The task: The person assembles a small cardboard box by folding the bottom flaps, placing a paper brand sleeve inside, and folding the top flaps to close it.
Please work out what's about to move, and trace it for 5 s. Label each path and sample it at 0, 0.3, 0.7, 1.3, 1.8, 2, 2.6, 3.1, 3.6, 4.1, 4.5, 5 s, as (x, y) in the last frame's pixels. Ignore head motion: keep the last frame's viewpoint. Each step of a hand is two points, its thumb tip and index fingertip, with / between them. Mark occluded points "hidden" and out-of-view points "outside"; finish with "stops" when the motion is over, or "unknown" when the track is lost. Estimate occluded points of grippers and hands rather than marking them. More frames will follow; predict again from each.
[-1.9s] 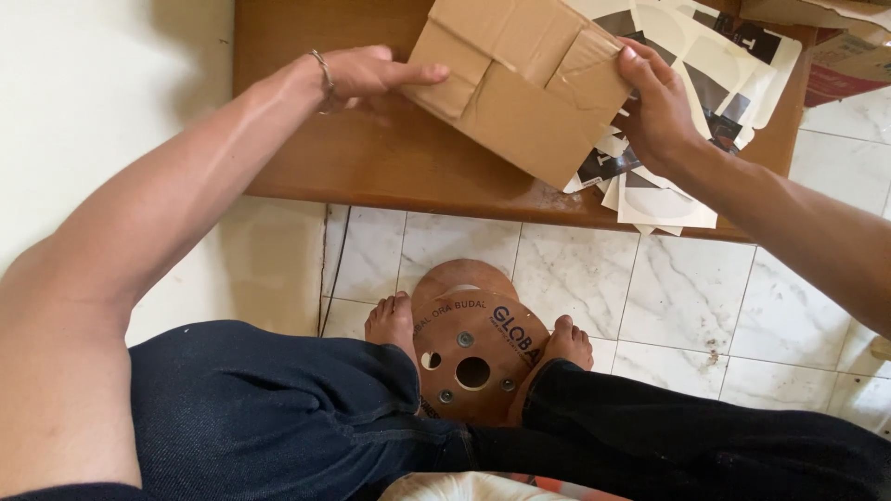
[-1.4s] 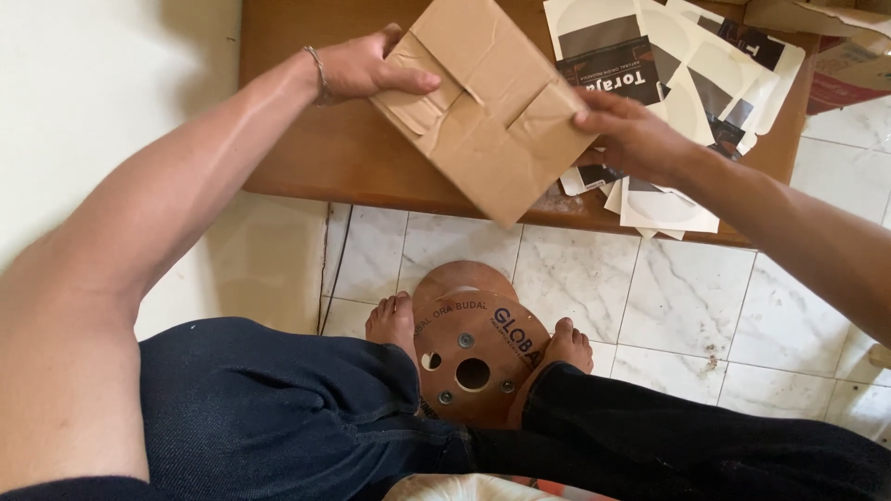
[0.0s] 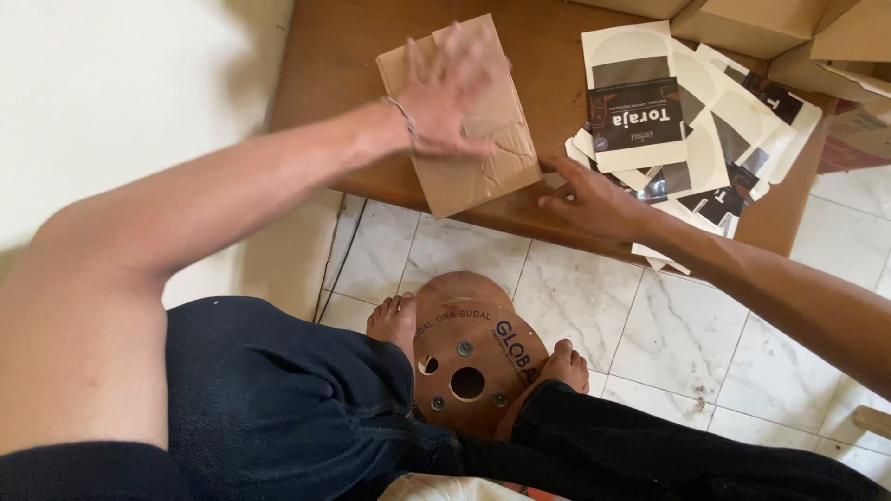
closed brown cardboard box: (459, 116) (442, 109) (413, 90) (325, 68) (308, 62) (311, 64) (316, 55) (312, 55) (306, 34) (303, 26) (304, 29) (315, 27)
left hand: (499, 155)/(505, 55) (470, 199)/(502, 99) (434, 177)/(490, 60) (369, 165)/(402, 60) (351, 160)/(399, 74) (377, 168)/(396, 76) (367, 141)/(353, 116) (441, 116)/outside (386, 84)/(393, 2) (382, 59)/outside (384, 60)/outside (390, 68)/outside
right hand: (539, 200)/(532, 160) (526, 220)/(513, 164) (533, 222)/(514, 178) (537, 226)/(520, 200) (538, 223)/(518, 201) (538, 226)/(519, 203) (544, 223)/(522, 203) (544, 222)/(523, 204) (536, 217)/(520, 198) (527, 209)/(518, 194) (522, 213)/(523, 190) (540, 223)/(534, 203)

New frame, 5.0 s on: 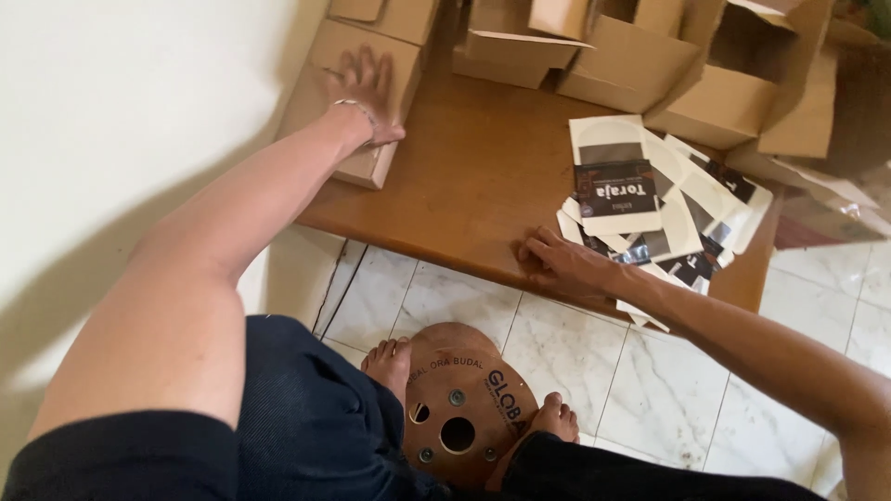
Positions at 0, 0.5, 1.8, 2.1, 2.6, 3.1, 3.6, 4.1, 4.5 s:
open brown cardboard box with loose flaps: (517, 33) (517, 33) (517, 33) (521, 31) (528, 1) (529, 12) (540, 32) (531, 79) (527, 117)
right hand: (531, 276)/(526, 257) (540, 289)/(522, 263) (616, 193)/(611, 185) (612, 202)/(605, 190) (607, 189)/(597, 178) (598, 151)/(574, 150) (644, 72)/(591, 92) (582, 151)/(571, 136) (572, 204)/(573, 169)

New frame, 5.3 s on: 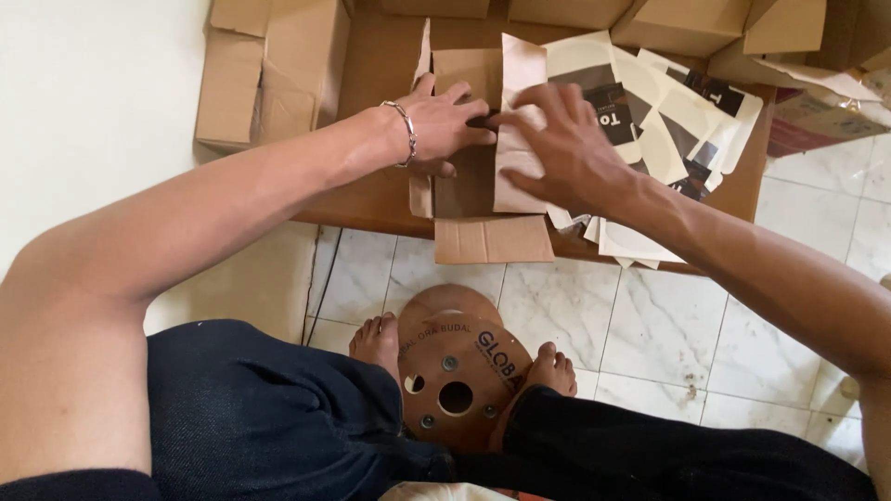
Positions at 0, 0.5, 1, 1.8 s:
open brown cardboard box with loose flaps: (477, 139) (470, 140) (458, 145) (464, 152)
left hand: (451, 178)/(487, 139) (424, 164)/(456, 108) (395, 163)/(455, 92) (393, 128)/(476, 90)
right hand: (502, 179)/(499, 122) (507, 203)/(508, 157) (562, 207)/(542, 156) (516, 214)/(525, 156)

